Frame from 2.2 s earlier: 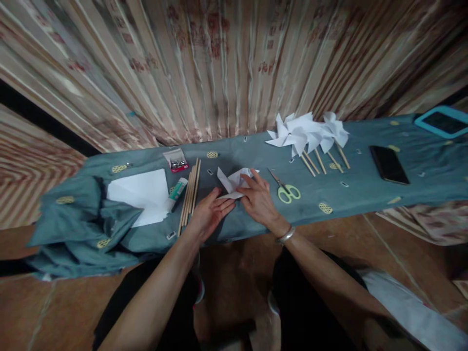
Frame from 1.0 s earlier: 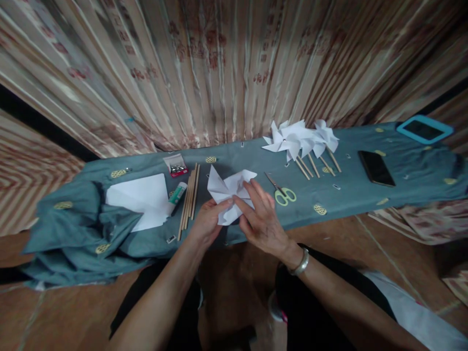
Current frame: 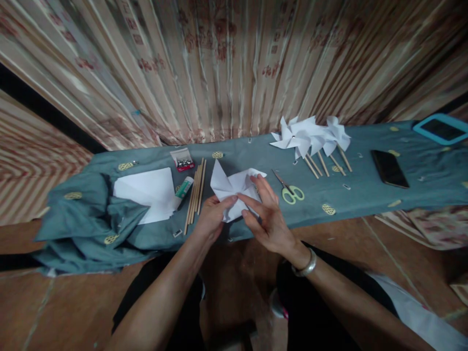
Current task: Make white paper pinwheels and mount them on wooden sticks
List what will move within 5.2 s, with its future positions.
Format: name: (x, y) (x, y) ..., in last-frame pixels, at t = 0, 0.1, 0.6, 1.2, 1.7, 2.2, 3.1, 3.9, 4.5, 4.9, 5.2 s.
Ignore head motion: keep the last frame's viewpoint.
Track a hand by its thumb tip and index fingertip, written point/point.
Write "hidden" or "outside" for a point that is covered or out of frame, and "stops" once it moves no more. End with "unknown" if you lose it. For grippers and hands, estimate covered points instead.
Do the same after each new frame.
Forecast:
white paper pinwheel: (236, 193) (236, 191) (241, 193) (246, 196) (246, 196) (245, 196) stops
left hand: (241, 197)/(237, 194) (239, 196)/(236, 193) (242, 197)/(238, 193) (249, 201)/(243, 198) (250, 201)/(244, 198) (248, 200)/(242, 197) stops
right hand: (245, 214)/(237, 196) (246, 211)/(240, 193) (251, 197)/(253, 181) (246, 199)/(248, 188) (246, 197)/(247, 190) (245, 199)/(247, 191) (243, 200)/(245, 191) (244, 197)/(246, 188) (244, 198)/(246, 190) (242, 202)/(246, 194) (244, 200)/(248, 190)

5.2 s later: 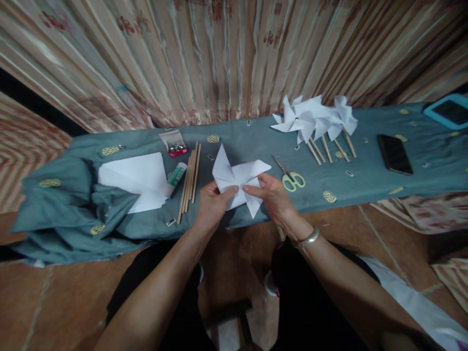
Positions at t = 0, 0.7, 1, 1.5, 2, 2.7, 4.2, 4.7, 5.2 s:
white paper pinwheel: (238, 181) (241, 183) (239, 183) (216, 179) (102, 191) (118, 202) (69, 226) (70, 225) (83, 219)
left hand: (241, 187)/(236, 183) (243, 188)/(238, 185) (241, 189)/(237, 185) (218, 183)/(214, 179) (107, 198)/(100, 192) (119, 210)/(115, 200) (61, 234)/(66, 222) (64, 234)/(66, 225) (77, 229)/(78, 223)
right hand: (241, 187)/(245, 176) (242, 186)/(245, 177) (241, 186)/(244, 177) (244, 173)/(243, 171) (204, 169)/(198, 169) (173, 148)/(177, 145) (125, 149)/(126, 150) unknown

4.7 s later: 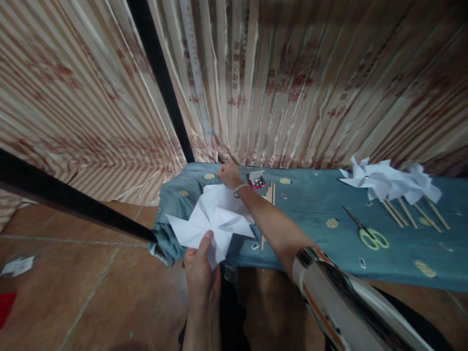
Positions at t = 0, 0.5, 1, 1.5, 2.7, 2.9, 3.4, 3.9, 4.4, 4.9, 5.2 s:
white paper pinwheel: (211, 224) (218, 222) (237, 220) (279, 216) (293, 210) (301, 213) (318, 223) (328, 225) stops
small metal thumbtack: hidden hidden hidden hidden hidden (343, 210) (324, 229) (333, 230) stops
left hand: (211, 230)/(206, 224) (216, 229)/(212, 224) (238, 226)/(232, 217) (285, 221)/(272, 215) (302, 214)/(288, 210) (307, 217)/(295, 212) (326, 227)/(316, 220) (335, 230)/(325, 225) stops

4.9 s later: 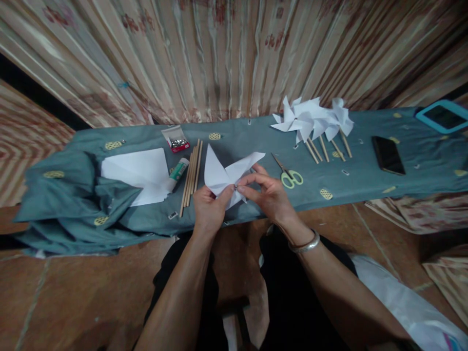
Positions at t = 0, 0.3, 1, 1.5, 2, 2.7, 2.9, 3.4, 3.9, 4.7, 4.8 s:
right hand: (237, 188)/(238, 188) (238, 189)/(239, 188) (236, 188)/(238, 189) (237, 187)/(239, 189) (235, 187)/(243, 178) (235, 190)/(243, 167) (236, 190)/(244, 166) (235, 191)/(243, 167) (236, 190)/(242, 166) (233, 194)/(237, 180) (233, 194)/(237, 179)

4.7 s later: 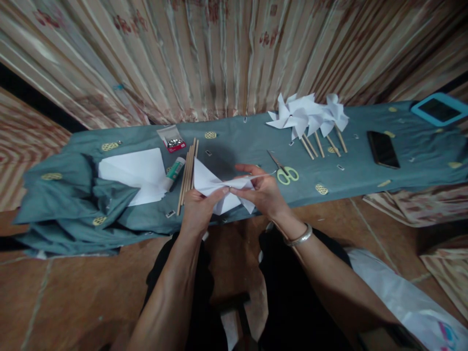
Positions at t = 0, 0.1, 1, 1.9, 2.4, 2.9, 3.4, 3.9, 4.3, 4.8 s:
left hand: (231, 189)/(225, 184) (232, 189)/(225, 185) (230, 189)/(225, 185) (230, 190)/(226, 186) (229, 189)/(225, 184) (228, 191)/(223, 184) (229, 192)/(223, 186) (227, 194)/(221, 189) (204, 179)/(215, 182) unknown
right hand: (227, 191)/(231, 178) (227, 192)/(231, 176) (228, 192)/(235, 173) (229, 194)/(235, 175) (228, 191)/(234, 174) (227, 191)/(234, 173) (227, 192)/(232, 176) (224, 194)/(229, 178) (230, 190)/(235, 174) (238, 194)/(239, 176)

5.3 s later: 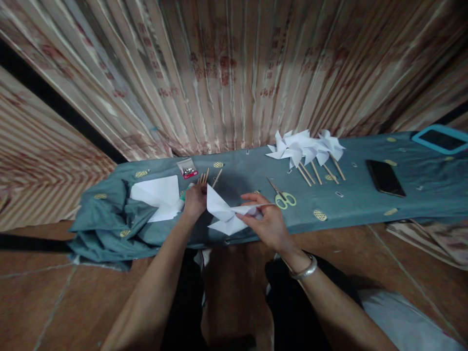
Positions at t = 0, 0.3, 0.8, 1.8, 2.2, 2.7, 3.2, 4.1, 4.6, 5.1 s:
white paper pinwheel: (233, 212) (241, 217) (242, 216) (246, 212) (245, 212) (244, 213) (244, 214) (247, 200) (248, 201) (244, 205)
wooden stick: (210, 193) (220, 206) (229, 211) (233, 215) (232, 215) (231, 217) (231, 218) (234, 216) (233, 219) (227, 232)
left hand: (212, 193)/(213, 191) (220, 217)/(221, 214) (226, 221)/(228, 220) (228, 225)/(231, 220) (228, 225)/(231, 220) (227, 225)/(230, 217) (227, 225)/(230, 221) (231, 225)/(232, 229) (235, 228)/(233, 225) (229, 217)/(231, 211)
right hand: (237, 215)/(239, 198) (246, 218)/(246, 198) (249, 214)/(248, 201) (255, 213)/(257, 193) (255, 214)/(257, 193) (255, 213)/(255, 194) (255, 214)/(256, 193) (250, 201)/(256, 190) (249, 202)/(251, 192) (245, 207)/(248, 193)

